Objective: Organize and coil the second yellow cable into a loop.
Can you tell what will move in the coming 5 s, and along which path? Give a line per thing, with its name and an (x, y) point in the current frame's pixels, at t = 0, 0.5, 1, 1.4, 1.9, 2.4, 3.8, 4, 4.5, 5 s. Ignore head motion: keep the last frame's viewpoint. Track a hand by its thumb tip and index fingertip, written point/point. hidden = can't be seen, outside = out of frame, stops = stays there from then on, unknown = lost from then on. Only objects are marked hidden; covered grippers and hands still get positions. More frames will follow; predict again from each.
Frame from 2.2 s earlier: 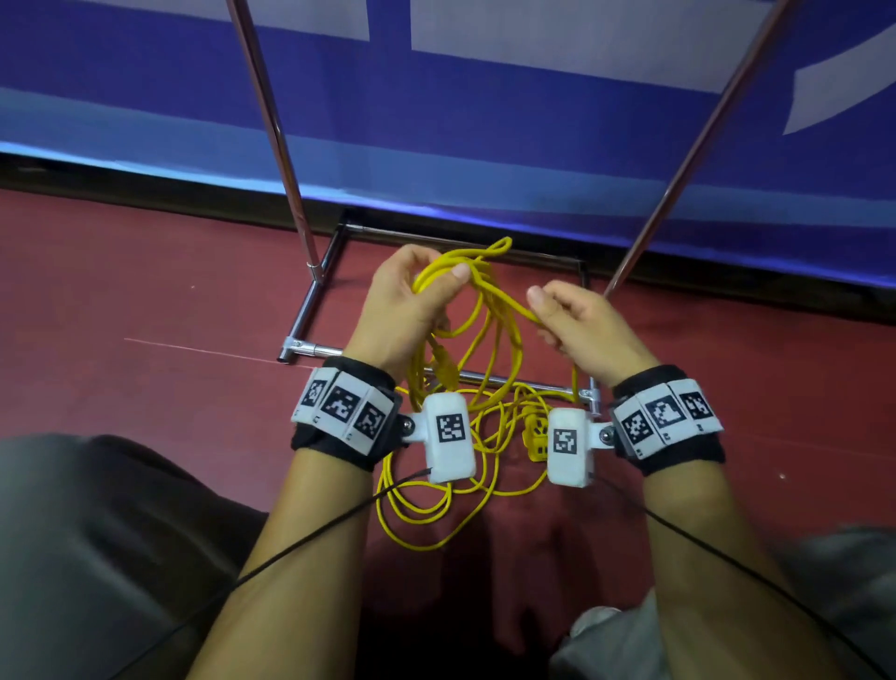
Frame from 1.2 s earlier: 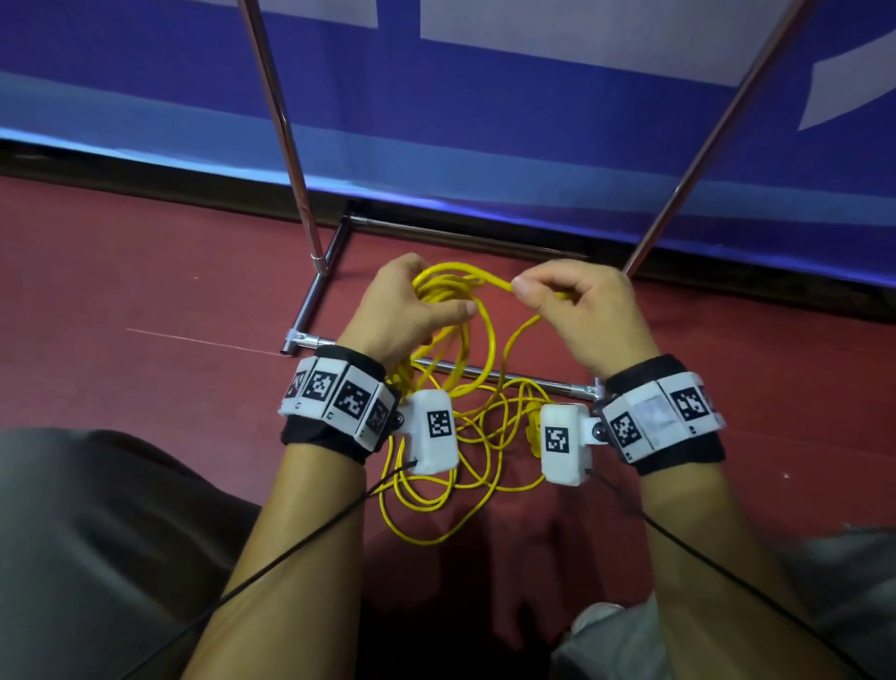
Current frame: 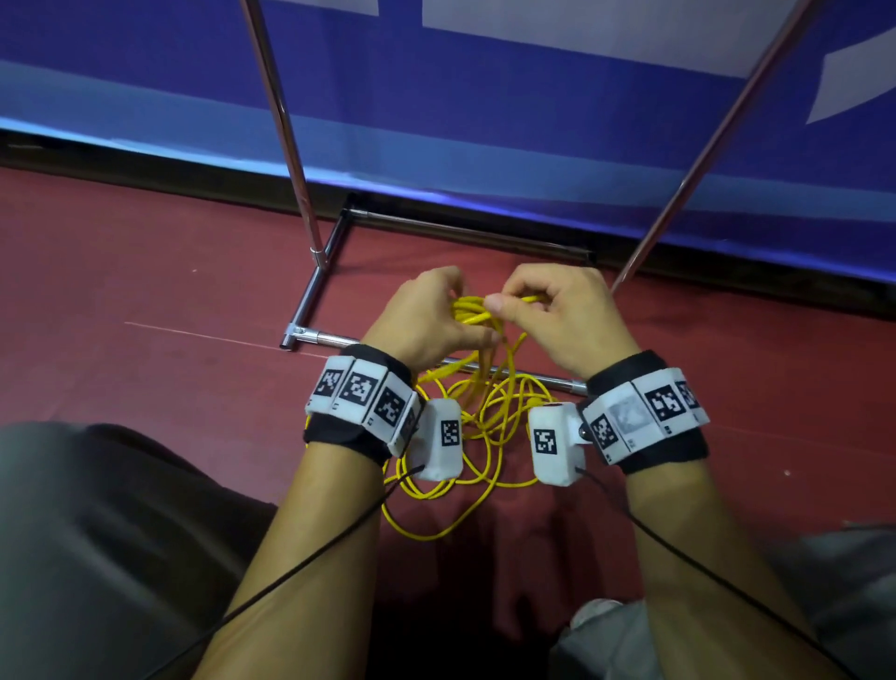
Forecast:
yellow extension cable: (479, 365) (446, 343) (489, 366) (465, 345) (468, 336) (435, 327) (484, 354) (490, 356) (446, 346) (465, 335)
left hand: (501, 335)/(466, 307) (461, 300)/(419, 280) (508, 324)/(471, 304) (485, 303)/(441, 287) (459, 251)/(421, 263) (459, 258)/(416, 254) (519, 311)/(475, 288) (506, 297)/(471, 279) (497, 308)/(453, 277) (467, 284)/(430, 264)
right hand: (489, 294)/(507, 311) (538, 282)/(553, 317) (481, 306)/(512, 322) (525, 276)/(531, 311) (538, 302)/(569, 345) (487, 341)/(476, 336) (504, 282)/(522, 295) (501, 280)/(525, 309) (512, 277)/(521, 292) (535, 290)/(564, 329)

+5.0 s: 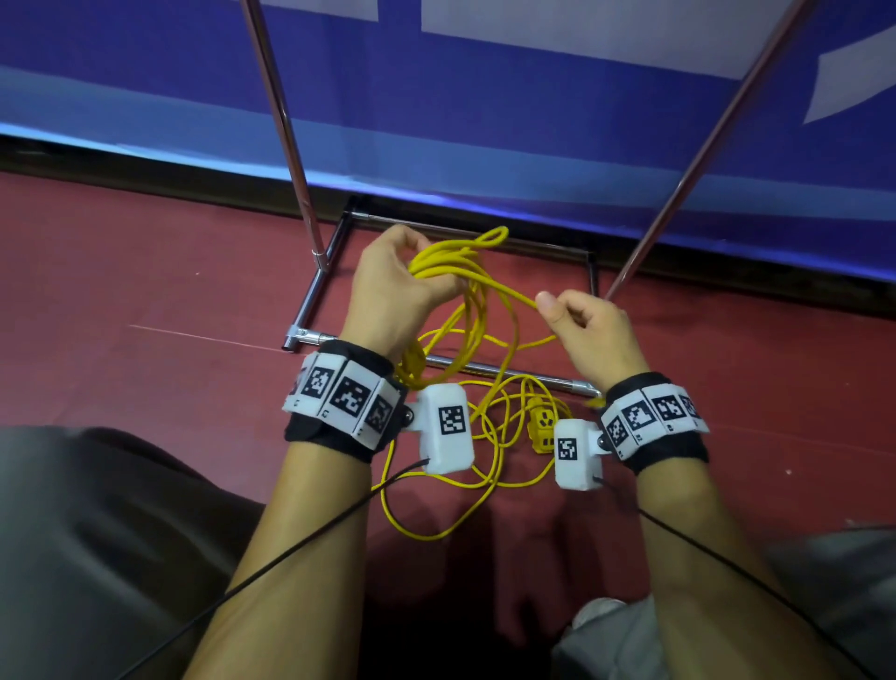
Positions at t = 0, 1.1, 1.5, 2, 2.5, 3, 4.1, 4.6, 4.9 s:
yellow extension cable: (465, 334) (471, 351) (490, 353) (452, 335) (451, 323) (415, 305) (466, 344) (500, 358) (477, 329)
left hand: (466, 283)/(430, 264) (486, 312)/(452, 289) (490, 287)/(456, 281) (469, 280)/(437, 269) (447, 258)/(415, 254) (398, 249)/(372, 244) (479, 309)/(444, 287) (504, 293)/(463, 288) (486, 272)/(445, 266)
right hand: (534, 289)/(562, 328) (527, 280)/(534, 283) (497, 304)/(527, 314) (472, 316)/(479, 306) (512, 301)/(526, 318) (553, 323)/(553, 325) (519, 294)/(513, 292) (488, 284)/(514, 295) (533, 272)/(542, 304)

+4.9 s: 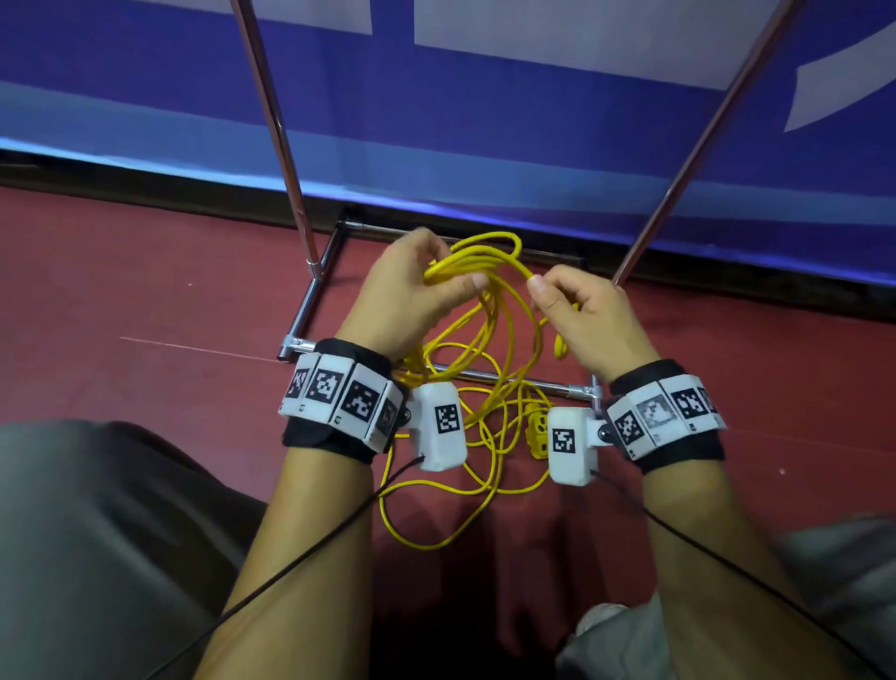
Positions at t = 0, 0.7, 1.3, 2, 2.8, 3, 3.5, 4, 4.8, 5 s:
yellow extension cable: (479, 334) (469, 333) (447, 331) (490, 334) (493, 347) (489, 339) (484, 334) (487, 368) (489, 352) (467, 348)
left hand: (487, 277)/(446, 271) (430, 230)/(415, 264) (457, 263)/(434, 282) (482, 276)/(447, 270) (489, 299)/(460, 279) (496, 311)/(459, 272) (476, 290)/(444, 262) (505, 319)/(475, 290) (470, 310)/(444, 282) (499, 321)/(463, 280)
right hand: (532, 277)/(542, 309) (521, 336)/(543, 343) (491, 334)/(483, 331) (524, 287)/(542, 315) (527, 287)/(548, 312) (540, 278)/(540, 285) (523, 293)/(548, 321) (475, 300)/(501, 319) (569, 272)/(549, 255) (536, 299)/(514, 288)

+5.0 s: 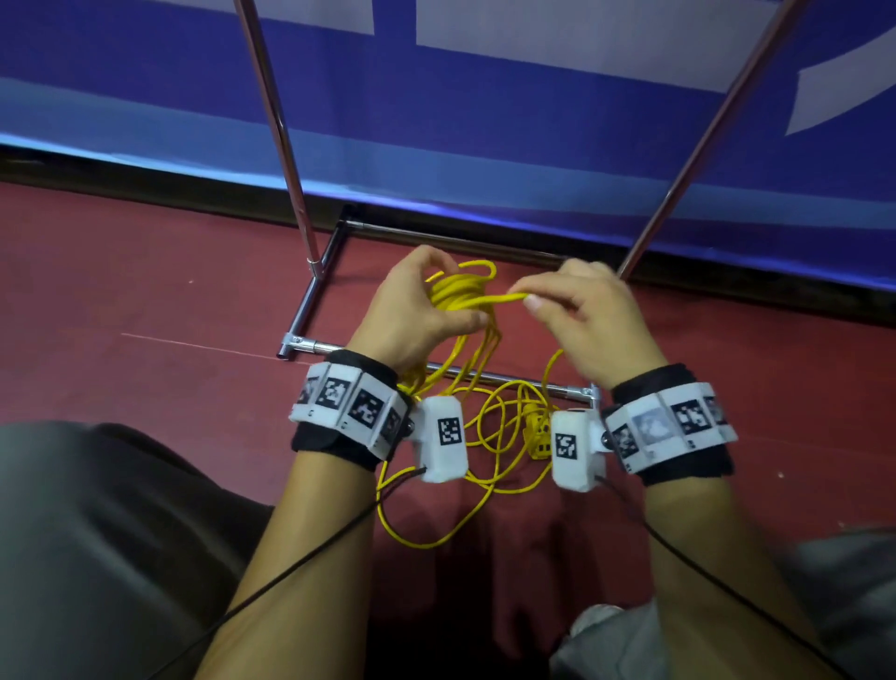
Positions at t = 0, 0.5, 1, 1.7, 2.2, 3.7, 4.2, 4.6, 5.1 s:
yellow extension cable: (462, 348) (469, 334) (497, 348) (428, 330) (473, 361) (489, 359) (452, 353) (488, 358) (449, 355)
left hand: (494, 321)/(459, 279) (456, 288)/(426, 264) (487, 296)/(463, 274) (453, 276)/(420, 255) (517, 335)/(497, 280) (510, 327)/(490, 292) (498, 330)/(476, 289) (505, 321)/(489, 284) (491, 324)/(474, 280)
right hand: (532, 299)/(509, 288) (528, 290)/(532, 301) (521, 274)/(518, 285) (481, 341)/(468, 336) (490, 297)/(530, 300) (510, 287)/(522, 325) (521, 270)/(542, 298) (494, 298)/(521, 327) (487, 291)/(503, 311)

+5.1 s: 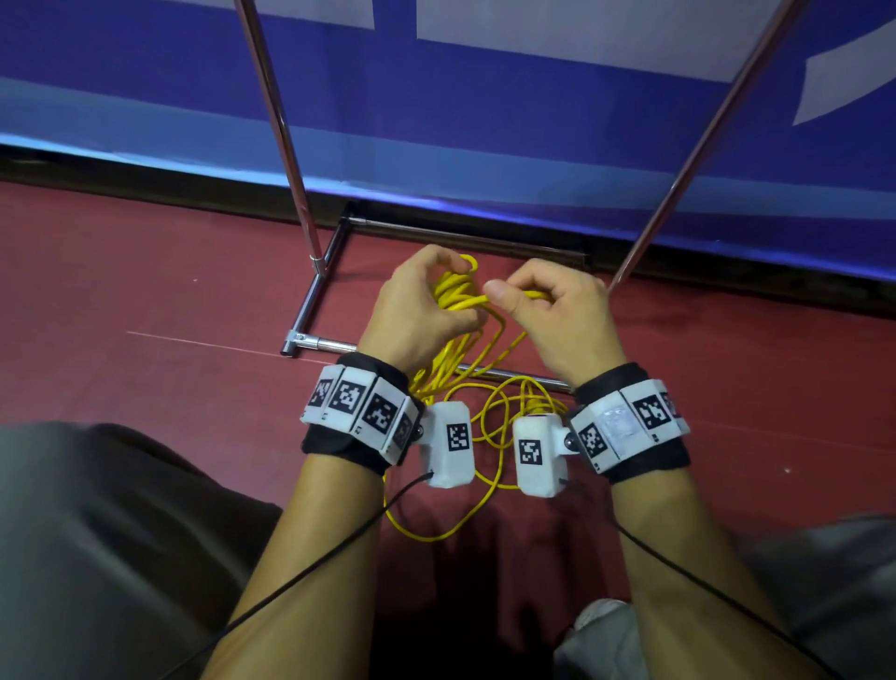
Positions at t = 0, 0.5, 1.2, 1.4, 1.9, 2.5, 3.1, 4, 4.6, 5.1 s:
yellow extension cable: (451, 351) (461, 351) (466, 362) (485, 354) (416, 333) (502, 349) (507, 283) (474, 315) (498, 332) (438, 310)
left hand: (493, 319)/(475, 275) (506, 321)/(478, 276) (511, 321)/(482, 292) (490, 301)/(468, 282) (438, 277)/(415, 261) (527, 327)/(516, 269) (559, 245)/(548, 196) (498, 278)/(487, 237) (525, 274)/(513, 242) (479, 275)/(462, 232)
right hand: (488, 285)/(505, 306) (514, 280)/(540, 314) (494, 293)/(516, 323) (510, 291)/(540, 332) (530, 326)/(522, 322) (510, 294)/(550, 292) (571, 204)/(575, 224) (591, 227)/(599, 243) (501, 268)/(516, 283) (548, 225)/(553, 236)

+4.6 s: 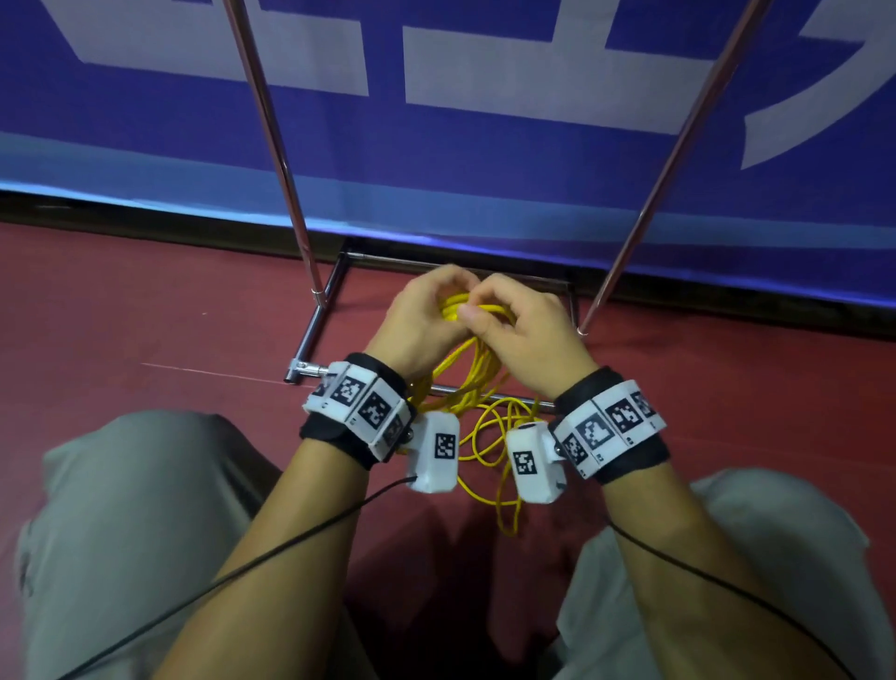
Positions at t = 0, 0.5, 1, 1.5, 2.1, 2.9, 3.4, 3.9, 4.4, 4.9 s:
yellow extension cable: (470, 362) (420, 344) (455, 368) (433, 353) (441, 365) (403, 338) (445, 359) (453, 350) (467, 346) (467, 362)
left hand: (491, 314)/(480, 288) (455, 314)/(441, 278) (496, 342)/(490, 307) (476, 327)/(460, 287) (493, 329)/(477, 297) (406, 278)/(386, 259) (481, 285)/(480, 288) (476, 316)/(464, 281) (450, 297)/(440, 264) (483, 332)/(469, 292)
right hand: (470, 310)/(485, 320) (508, 274)/(512, 283) (460, 320)/(472, 324) (503, 287)/(509, 298) (473, 304)/(482, 315) (511, 310)/(517, 312) (461, 318)/(485, 310) (516, 282)/(523, 303) (505, 299)/(527, 336) (470, 309)/(482, 312)

